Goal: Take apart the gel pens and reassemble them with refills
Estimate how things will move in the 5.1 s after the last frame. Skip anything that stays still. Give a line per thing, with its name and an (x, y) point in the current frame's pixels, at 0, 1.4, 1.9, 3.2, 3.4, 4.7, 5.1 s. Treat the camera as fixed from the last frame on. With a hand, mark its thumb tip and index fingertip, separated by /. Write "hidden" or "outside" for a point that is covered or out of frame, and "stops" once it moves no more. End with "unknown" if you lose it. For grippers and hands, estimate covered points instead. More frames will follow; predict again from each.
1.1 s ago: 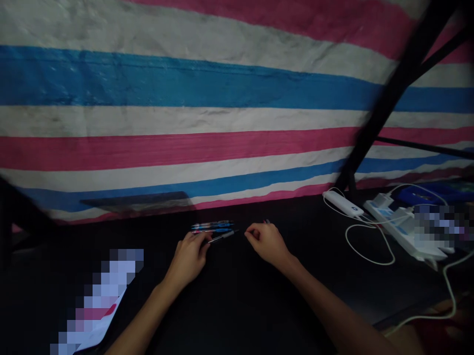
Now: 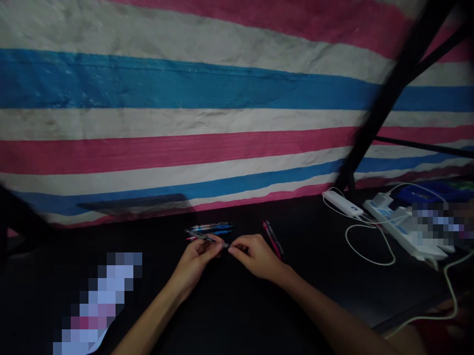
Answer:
grey gel pen: (210, 240) (227, 260) hidden (228, 245) (226, 244) (225, 236) (225, 237)
left hand: (222, 248)/(221, 242) (217, 263)/(222, 258) (214, 257)/(215, 266) (217, 249)/(222, 249) (215, 248)/(220, 240) (208, 237)/(212, 238) (209, 238)/(212, 238)
right hand: (231, 252)/(229, 255) (234, 274)/(235, 275) (222, 274)/(229, 285) (234, 251)/(233, 245) (239, 242)/(237, 245) (240, 235)/(240, 236) (240, 236)/(238, 237)

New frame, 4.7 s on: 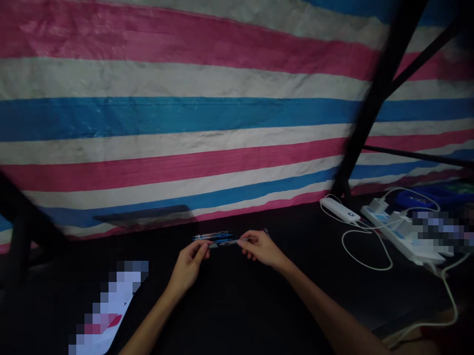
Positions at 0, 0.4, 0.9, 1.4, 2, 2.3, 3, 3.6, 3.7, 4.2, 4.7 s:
left hand: (209, 245)/(213, 246) (210, 246)/(213, 246) (211, 245)/(213, 257) (212, 244)/(214, 255) (205, 242)/(208, 241) (200, 240)/(204, 238) (200, 241)/(203, 237) (209, 247)/(211, 242) (211, 248)/(213, 243) (210, 249)/(211, 247) (214, 251)/(212, 251)
right hand: (239, 242)/(240, 244) (238, 243)/(238, 244) (242, 243)/(242, 239) (245, 237)/(248, 229) (257, 226)/(260, 220) (258, 225)/(261, 220) (253, 229)/(254, 223) (245, 238)/(246, 231) (243, 239)/(245, 234) (240, 242)/(242, 238) (239, 240)/(240, 234)

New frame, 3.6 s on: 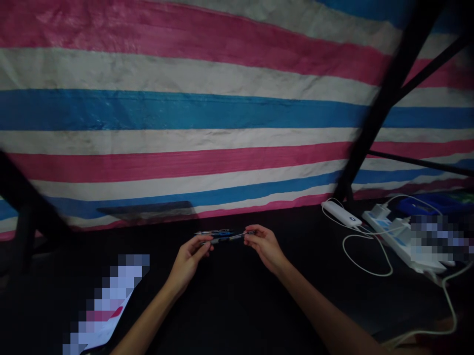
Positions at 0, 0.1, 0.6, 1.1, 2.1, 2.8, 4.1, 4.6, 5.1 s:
grey gel pen: (229, 239) (228, 239) (226, 238) (230, 238) (227, 245) (226, 242) (232, 241) (234, 240) (245, 240)
left hand: (210, 243)/(212, 239) (212, 245)/(214, 240) (212, 246)/(212, 244) (215, 248)/(214, 248) (215, 249)/(215, 248) (213, 248)/(213, 247) (216, 246)/(217, 263) (218, 253)/(219, 253) (228, 265)/(233, 259)
right hand: (246, 237)/(248, 230) (245, 238)/(247, 232) (241, 241)/(243, 236) (241, 239)/(242, 233) (237, 251)/(240, 249) (237, 250)/(238, 243) (242, 238)/(240, 242) (246, 232)/(244, 239) (253, 227)/(252, 231)

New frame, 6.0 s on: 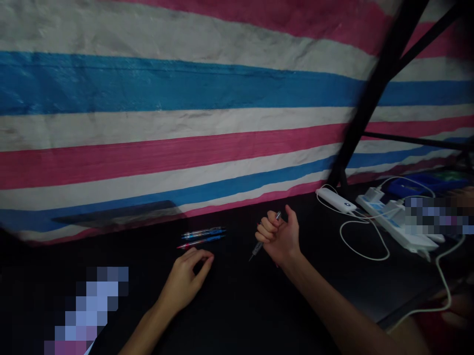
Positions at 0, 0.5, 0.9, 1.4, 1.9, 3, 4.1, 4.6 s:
grey gel pen: (265, 237) (266, 232) (278, 225) (274, 238) hidden (272, 240) (272, 240) hidden
red gel pen with blue grip: (201, 242) (201, 242) (203, 242) (203, 246) (217, 238) (212, 246) (211, 265) (218, 243)
left hand: (212, 260)/(215, 260) (206, 256)/(209, 252) (193, 252)/(196, 245) (195, 252)/(198, 249) (205, 250)/(211, 245) (202, 250)/(201, 245) (207, 260)/(204, 266) (196, 250)/(198, 249)
right hand: (283, 207)/(280, 227) (291, 202)/(280, 219) (272, 206)/(269, 209) (268, 223)/(270, 223) (246, 229)/(242, 229) (231, 246)/(226, 244) (222, 268)/(218, 274) (237, 240)/(232, 237)

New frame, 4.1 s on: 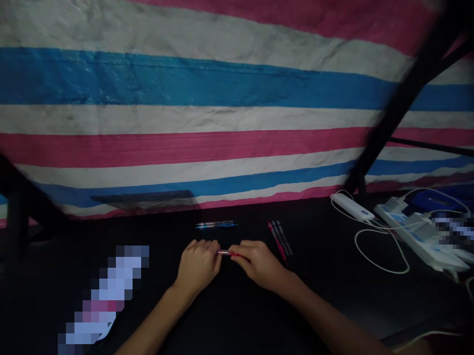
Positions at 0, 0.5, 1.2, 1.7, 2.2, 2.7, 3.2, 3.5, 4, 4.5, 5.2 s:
red gel pen with blue grip: (225, 252) (233, 233) (234, 230) (233, 232) (234, 234) (234, 233) (234, 231) (234, 230) (235, 228) (235, 226) (233, 232)
left hand: (219, 249)/(216, 255) (211, 238)/(212, 237) (214, 237)/(213, 233) (213, 237)/(212, 233) (214, 237)/(214, 234) (213, 238)/(213, 233) (214, 237)/(214, 233) (213, 236)/(213, 233) (211, 234)/(210, 232) (208, 233)/(208, 229) (215, 238)/(214, 234)
right hand: (234, 257)/(230, 263) (249, 234)/(245, 230) (253, 224)/(250, 239) (250, 230)/(250, 236) (250, 229)/(252, 237) (249, 236)/(251, 230) (251, 230)/(251, 229) (252, 231)/(252, 227) (258, 225)/(257, 222) (260, 224)/(259, 219) (251, 228)/(250, 234)

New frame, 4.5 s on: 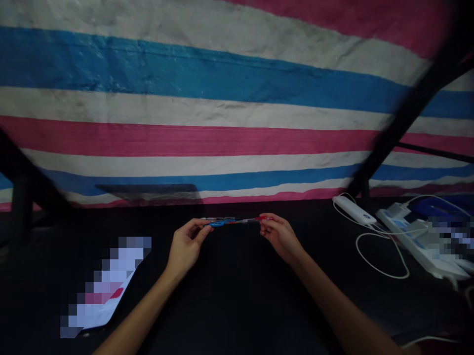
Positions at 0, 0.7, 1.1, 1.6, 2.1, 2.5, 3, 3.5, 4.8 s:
red gel pen with blue grip: (238, 222) (236, 228) (236, 227) (237, 227) (237, 231) (237, 230) (239, 231) (247, 234) (237, 258)
left hand: (211, 228)/(211, 224) (217, 233)/(216, 229) (215, 230)/(214, 227) (216, 233)/(216, 229) (217, 233)/(217, 229) (217, 233)/(216, 229) (218, 236)/(218, 236) (234, 246)/(238, 263) (244, 251)/(252, 265)
right hand: (263, 221)/(262, 217) (254, 225)/(252, 231) (256, 229)/(259, 210) (252, 229)/(253, 224) (256, 223)/(253, 222) (256, 222)/(254, 238) (256, 227)/(258, 234) (263, 219)/(257, 219) (250, 231)/(243, 236)

